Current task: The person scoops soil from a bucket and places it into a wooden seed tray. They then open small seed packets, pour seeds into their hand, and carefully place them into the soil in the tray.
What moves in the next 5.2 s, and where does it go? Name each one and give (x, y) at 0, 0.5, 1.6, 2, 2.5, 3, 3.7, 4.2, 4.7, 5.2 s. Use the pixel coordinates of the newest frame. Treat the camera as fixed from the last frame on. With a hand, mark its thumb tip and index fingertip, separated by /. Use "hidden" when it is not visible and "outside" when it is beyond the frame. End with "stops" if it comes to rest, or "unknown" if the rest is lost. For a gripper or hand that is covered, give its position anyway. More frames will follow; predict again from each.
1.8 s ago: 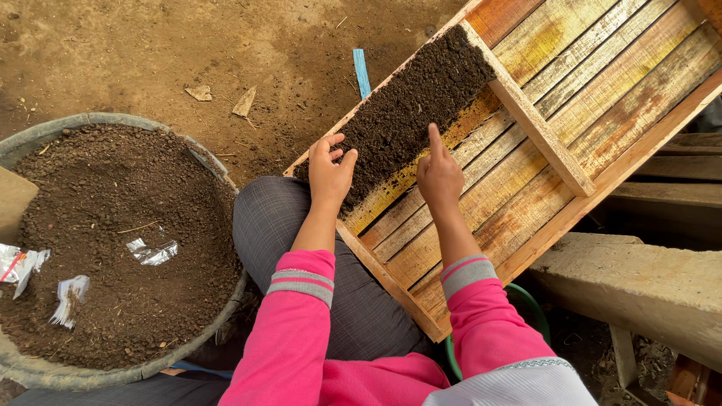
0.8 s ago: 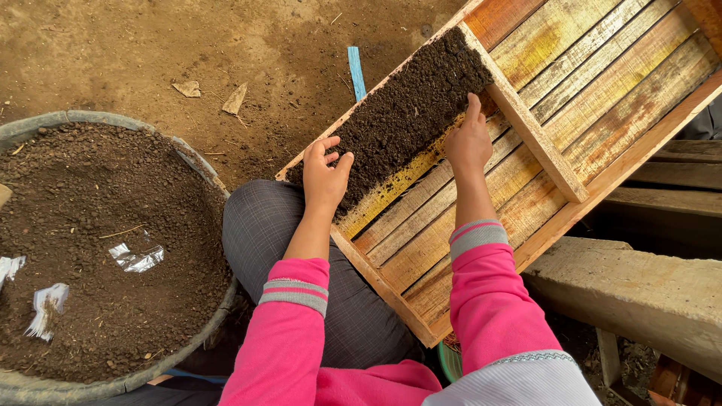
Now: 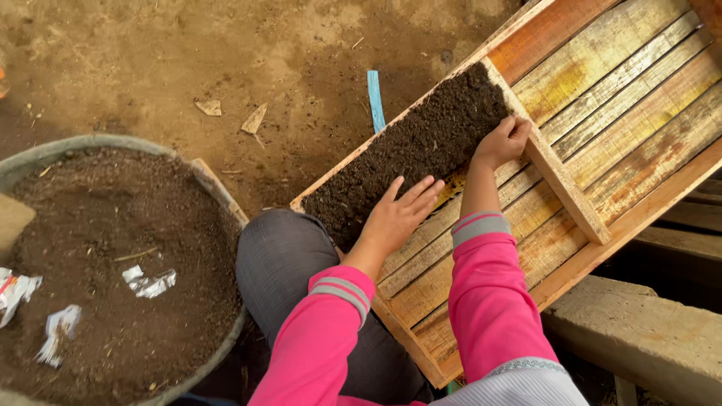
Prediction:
small clear plastic bag: (150, 283) (150, 283) (80, 269) (89, 286) (56, 307) (88, 300) (113, 310) (150, 271) (154, 276) (485, 130)
left hand: (408, 213)/(432, 198) (412, 201)/(426, 192) (26, 319)/(30, 303) (34, 334)/(13, 319) (8, 337)/outside outside (62, 328)/(44, 325) (117, 290)/(117, 279) (118, 296)/(115, 281) (375, 239)/(382, 219)
right hand: (511, 118)/(507, 118) (501, 119)/(498, 106) (88, 291)/(124, 264) (81, 311)/(89, 307) (132, 269)/(143, 265) (95, 306)/(95, 300) (130, 265)/(142, 265) (100, 249)/(109, 254) (136, 317)/(108, 281) (469, 141)/(480, 126)

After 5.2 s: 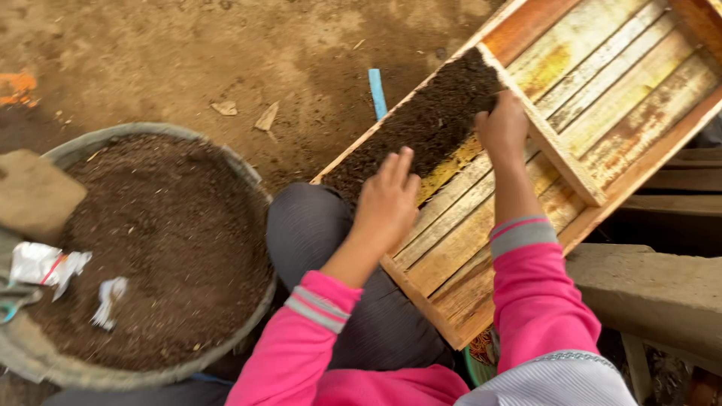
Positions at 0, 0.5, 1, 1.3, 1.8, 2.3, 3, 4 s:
bundle of small plastic bags: (108, 302) (108, 302) (108, 302) (108, 302) (108, 302) (108, 302) (123, 281) hidden
small clear plastic bag: (492, 108) (500, 94) hidden hidden hidden hidden hidden hidden
left hand: (405, 202)/(410, 183) (423, 203)/(429, 182) (419, 195)/(417, 172) (419, 179)/(413, 154) (198, 230)/(171, 207) (114, 281)/(90, 273) (121, 287)/(114, 283) (120, 278)/(125, 274)
right hand: (479, 118)/(487, 105) (508, 104)/(505, 99) (492, 105)/(504, 111) (509, 103)/(512, 101) (442, 144)/(463, 144) (407, 186)/(390, 208) (215, 210)/(214, 194) (168, 262)/(184, 248)

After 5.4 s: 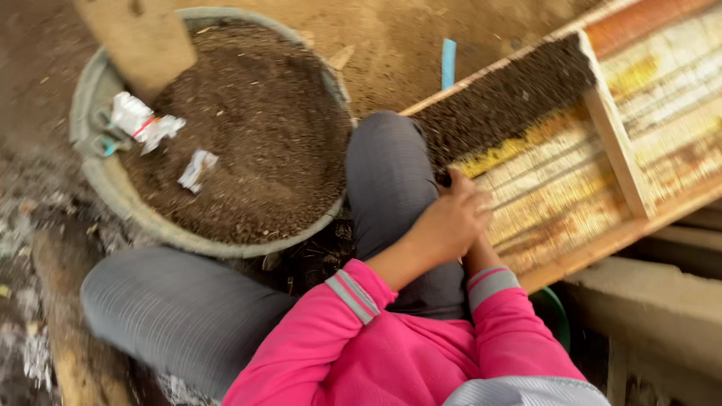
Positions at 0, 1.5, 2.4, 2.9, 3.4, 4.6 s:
small clear plastic bag: hidden (249, 155) (281, 159) (472, 167) hidden hidden
left hand: (474, 217)/(484, 214) (214, 156)/(208, 151) (278, 160)/(276, 148) (487, 210)/(487, 211) (314, 154)/(315, 165) (218, 147)/(224, 143)
right hand: (443, 172)/(454, 171) (258, 143)/(271, 139) (283, 176)/(259, 139) (465, 168)/(478, 159) (452, 150)/(455, 151) (254, 153)/(264, 145)

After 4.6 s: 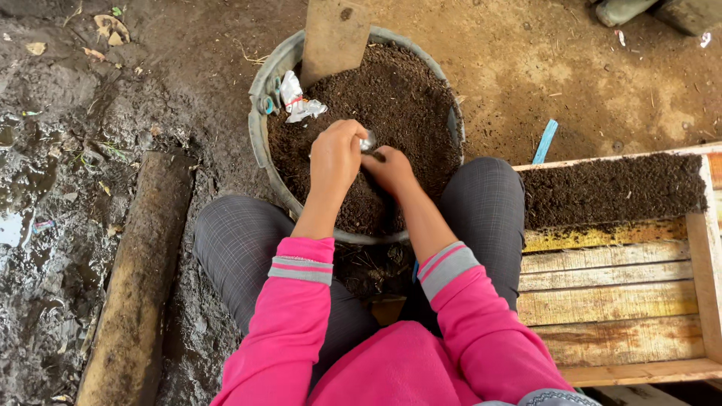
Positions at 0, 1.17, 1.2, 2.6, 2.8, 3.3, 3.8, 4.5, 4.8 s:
small clear plastic bag: (368, 142) (562, 223) (560, 231) hidden hidden hidden hidden hidden hidden
small clear plastic bag: hidden (408, 162) (408, 162) (379, 153) (371, 154) (386, 155) (394, 166) (538, 242) hidden
left hand: (353, 139)/(360, 138) (536, 248)/(546, 244) (542, 257)/(552, 254) (374, 154)/(366, 113) (354, 147)/(357, 133) (375, 152)/(381, 148) (387, 165)/(390, 155) (561, 296)/(568, 296) (423, 157)/(417, 167)
right hand: (366, 156)/(373, 153) (548, 226)/(569, 221) (544, 232)/(562, 229) (381, 161)/(383, 160) (384, 152)/(397, 146) (426, 120)/(418, 133) (390, 179)/(387, 139) (533, 243)/(543, 234) (527, 172)/(516, 175)

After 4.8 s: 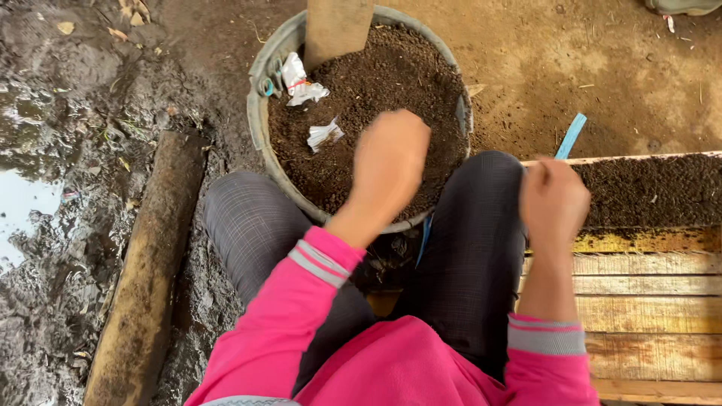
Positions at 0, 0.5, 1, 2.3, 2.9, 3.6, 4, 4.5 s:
small clear plastic bag: hidden (334, 123) (349, 121) (460, 151) (552, 242) hidden hidden hidden
small clear plastic bag: hidden hidden hidden hidden (421, 141) (408, 158) (388, 127) (369, 141)
left hand: (421, 147)/(415, 157) (340, 125)/(330, 128) (332, 126)/(330, 114) (400, 165)/(408, 145) (578, 287)/(581, 290) (393, 149)/(399, 155) (393, 129)/(383, 116) (352, 130)/(356, 124)
right hand: (535, 170)/(524, 172) (356, 135)/(357, 127) (361, 121)/(364, 123) (447, 160)/(455, 140) (554, 236)/(564, 232) (438, 145)/(436, 131) (390, 143)/(394, 134) (386, 152)/(401, 154)

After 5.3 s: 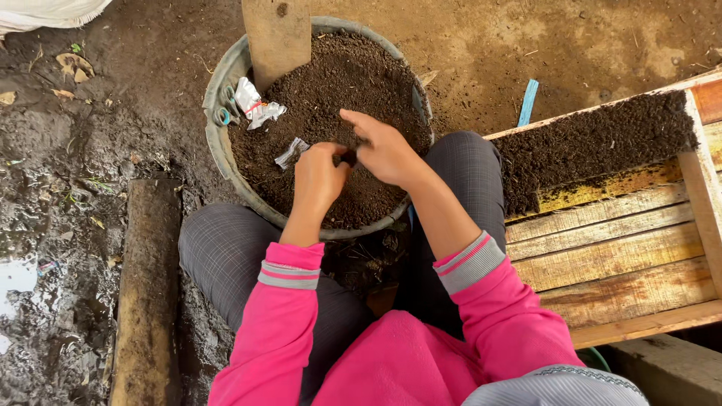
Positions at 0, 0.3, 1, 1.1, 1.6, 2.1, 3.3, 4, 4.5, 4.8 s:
small clear plastic bag: (345, 158) (385, 153) hidden hidden hidden hidden hidden hidden hidden hidden
small clear plastic bag: hidden hidden hidden hidden (297, 149) (312, 140) (386, 147) (548, 205) hidden hidden
left hand: (344, 165)/(344, 153) (369, 143)/(358, 140) (491, 213)/(490, 219) (399, 163)/(399, 168) (293, 155)/(285, 158) (296, 147)/(294, 138) (346, 149)/(349, 121) (532, 242)/(540, 234) (355, 161)/(355, 152) (350, 145)/(341, 126)
right hand: (359, 148)/(342, 121) (374, 168)/(374, 150) (537, 196)/(548, 188) (530, 157)/(547, 144) (320, 148)/(319, 144) (328, 138)/(330, 137) (376, 162)/(375, 145) (545, 205)/(554, 200) (512, 149)/(522, 139) (358, 151)/(360, 141)

